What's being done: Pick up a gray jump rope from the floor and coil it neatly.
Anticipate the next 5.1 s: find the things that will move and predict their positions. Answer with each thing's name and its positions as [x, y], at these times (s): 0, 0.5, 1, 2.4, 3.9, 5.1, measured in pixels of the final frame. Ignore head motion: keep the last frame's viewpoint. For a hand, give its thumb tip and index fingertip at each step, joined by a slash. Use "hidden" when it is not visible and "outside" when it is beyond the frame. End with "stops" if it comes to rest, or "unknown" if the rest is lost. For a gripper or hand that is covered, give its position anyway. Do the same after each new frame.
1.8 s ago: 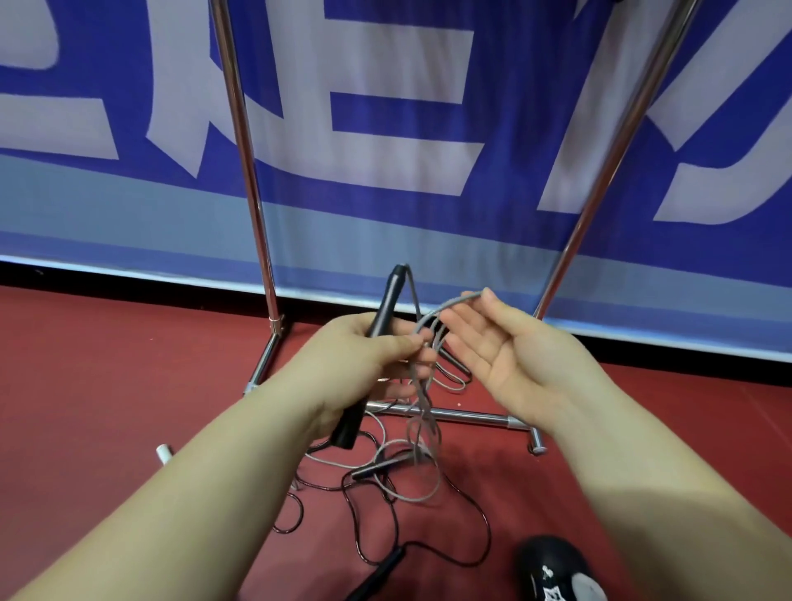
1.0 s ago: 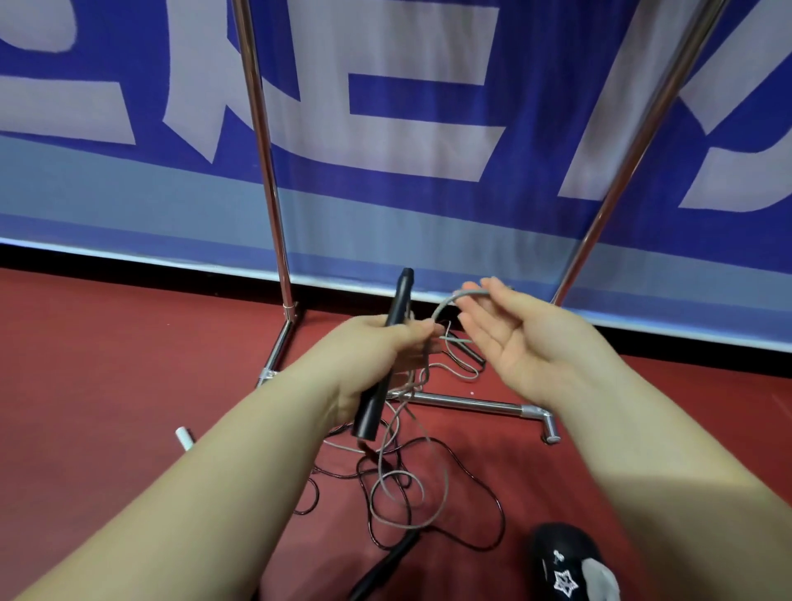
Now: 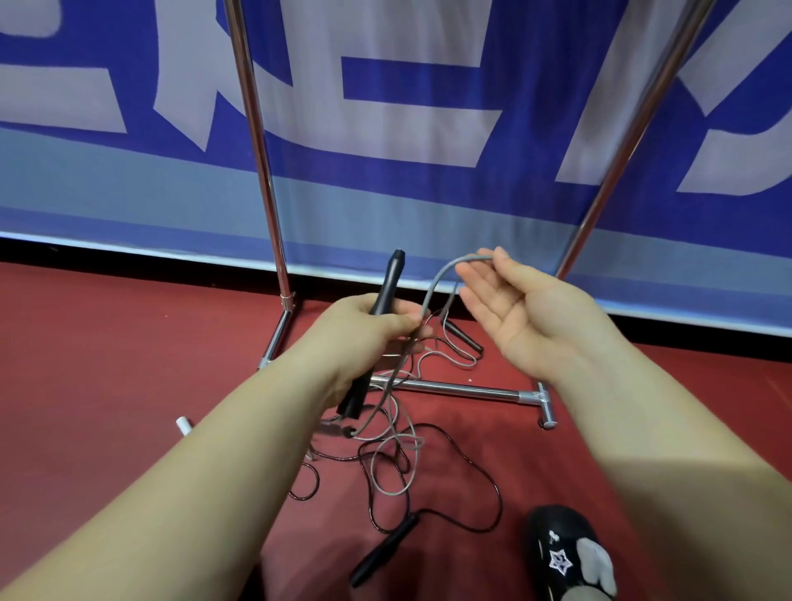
gray jump rope with black handles: [390, 347] [388, 349] [397, 358] [386, 341] [447, 302] [377, 277]
left hand: [419, 315]/[425, 315] [395, 278]/[406, 280] [432, 322]/[445, 325] [412, 284]/[428, 287] [451, 343]/[452, 352] [387, 259]/[414, 275]
right hand: [488, 250]/[480, 249] [407, 375]/[416, 375] [474, 267]/[474, 270] [416, 309]/[424, 322] [515, 228]/[493, 258] [383, 309]/[387, 375]

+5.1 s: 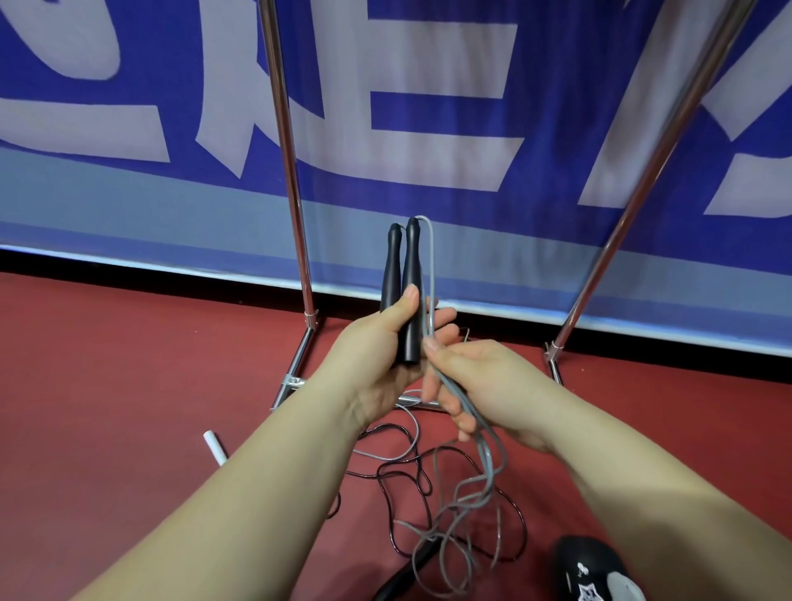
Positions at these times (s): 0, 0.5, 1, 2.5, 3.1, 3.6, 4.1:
gray jump rope with black handles: [408, 304] [383, 289] [462, 350] [501, 326] [514, 313] [499, 319] [499, 311]
left hand: [418, 286]/[443, 301] [390, 294]/[391, 308] [484, 374]/[441, 389] [493, 394]/[483, 337] [469, 303]/[465, 324] [475, 301]/[466, 293] [461, 298]/[468, 264]
right hand: [415, 334]/[419, 399] [439, 366]/[475, 387] [469, 344]/[483, 342] [529, 257]/[516, 289] [560, 254]/[533, 279] [540, 263]/[512, 288] [546, 254]/[510, 281]

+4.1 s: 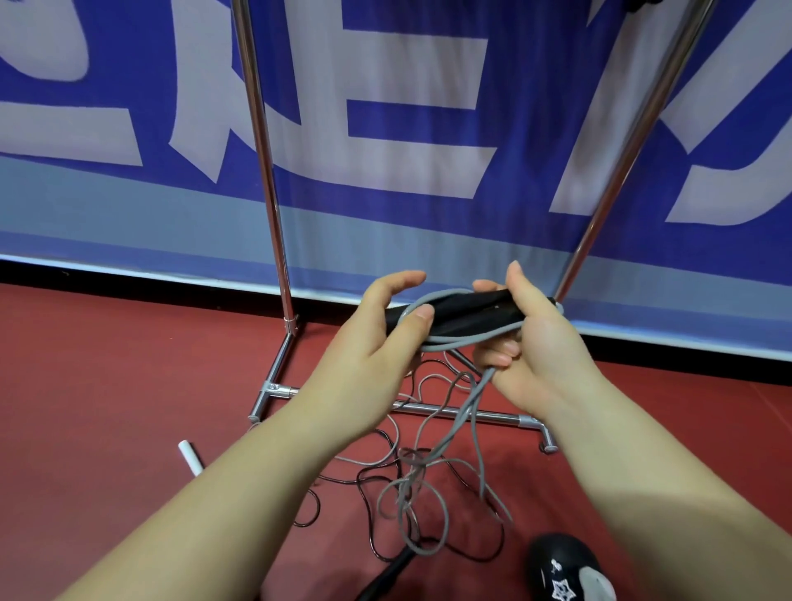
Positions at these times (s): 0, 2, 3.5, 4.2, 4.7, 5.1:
gray jump rope with black handles: [465, 317] [454, 406] [427, 379] [473, 412] [422, 318] [374, 315]
left hand: [427, 306]/[435, 273] [418, 337]/[456, 347] [387, 331]/[411, 345] [420, 334]/[456, 334] [363, 309]/[381, 334] [313, 269]/[339, 286]
right hand: [511, 262]/[477, 289] [410, 356]/[410, 361] [404, 366]/[418, 358] [425, 349]/[429, 386] [401, 340]/[383, 374] [372, 363]/[345, 389]

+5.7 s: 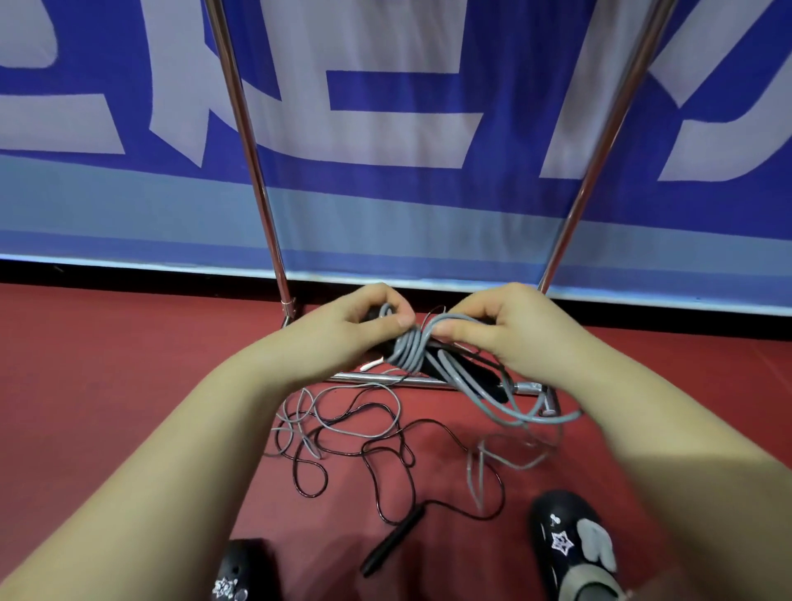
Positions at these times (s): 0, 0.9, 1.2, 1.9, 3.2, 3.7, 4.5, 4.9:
gray jump rope with black handles: [443, 359] [451, 386] [428, 262] [407, 264] [382, 287] [403, 297] [411, 346] [442, 387]
left hand: [413, 318]/[413, 329] [408, 346]/[421, 334] [365, 251]/[394, 254] [397, 302]/[392, 248] [373, 274]/[377, 308] [396, 300]/[398, 316] [407, 347]/[389, 347] [425, 405]/[423, 375]

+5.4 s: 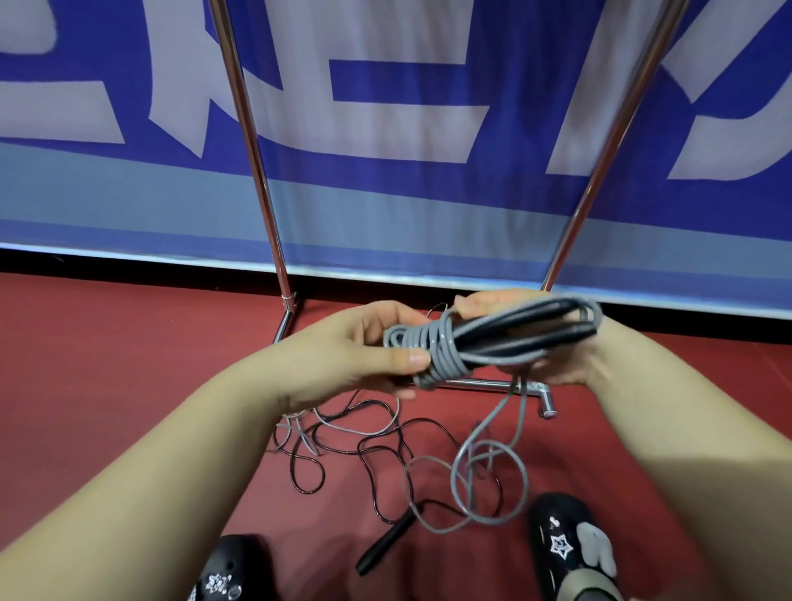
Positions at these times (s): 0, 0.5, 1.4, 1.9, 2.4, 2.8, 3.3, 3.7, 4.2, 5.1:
gray jump rope with black handles: [476, 342] [421, 269] [402, 242] [400, 236] [400, 238] [391, 238] [386, 268] [421, 327] [459, 300] [426, 269]
left hand: [427, 364]/[442, 343] [391, 285]/[394, 287] [381, 264]/[374, 258] [383, 265]/[396, 264] [388, 266]/[401, 264] [380, 265]/[395, 261] [364, 282]/[349, 270] [405, 335]/[391, 314] [426, 325]/[420, 302] [412, 295]/[383, 273]
right hand: [456, 315]/[456, 325] [437, 305]/[426, 319] [382, 310]/[410, 357] [371, 341]/[394, 351] [380, 326]/[375, 329] [409, 341]/[393, 322] [413, 319]/[426, 329] [434, 303]/[431, 306] [452, 277]/[428, 261] [420, 255]/[430, 311]

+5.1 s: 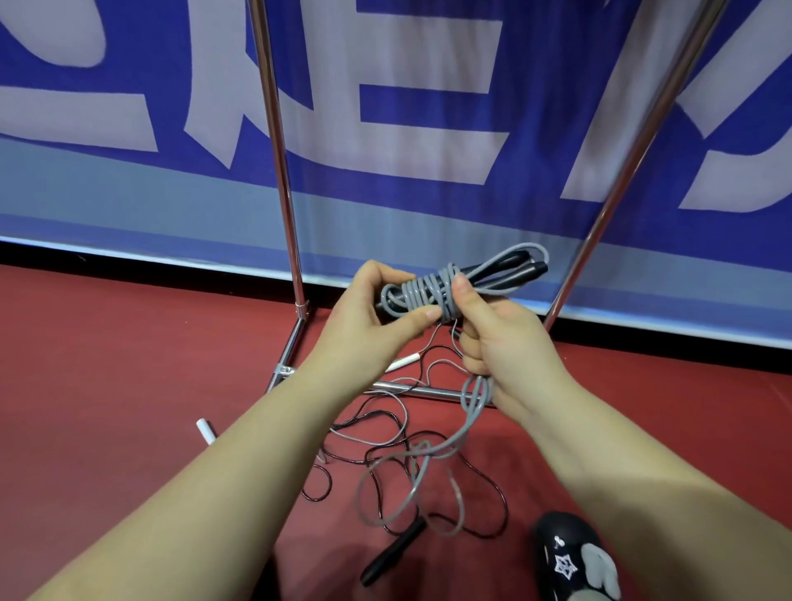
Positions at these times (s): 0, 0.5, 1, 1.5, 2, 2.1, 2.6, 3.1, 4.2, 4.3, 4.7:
gray jump rope with black handles: [455, 288] [437, 269] [367, 263] [424, 339] [476, 400] [479, 387] [419, 297] [418, 355] [438, 298] [430, 295] [408, 314]
left hand: [441, 312]/[414, 289] [415, 281]/[416, 264] [362, 276]/[352, 265] [406, 344]/[404, 326] [445, 404]/[468, 379] [443, 398]/[469, 367] [397, 306]/[401, 290] [405, 355]/[402, 344] [413, 317]/[417, 291] [411, 310]/[408, 290] [392, 316]/[388, 299]
right hand: [450, 275]/[460, 327] [457, 276]/[448, 309] [447, 345]/[432, 363] [460, 317]/[473, 330] [465, 329]/[477, 342] [473, 337]/[470, 347] [444, 334]/[418, 340] [440, 365]/[450, 363] [466, 297]/[452, 337] [460, 303]/[432, 333] [446, 351]/[461, 371]

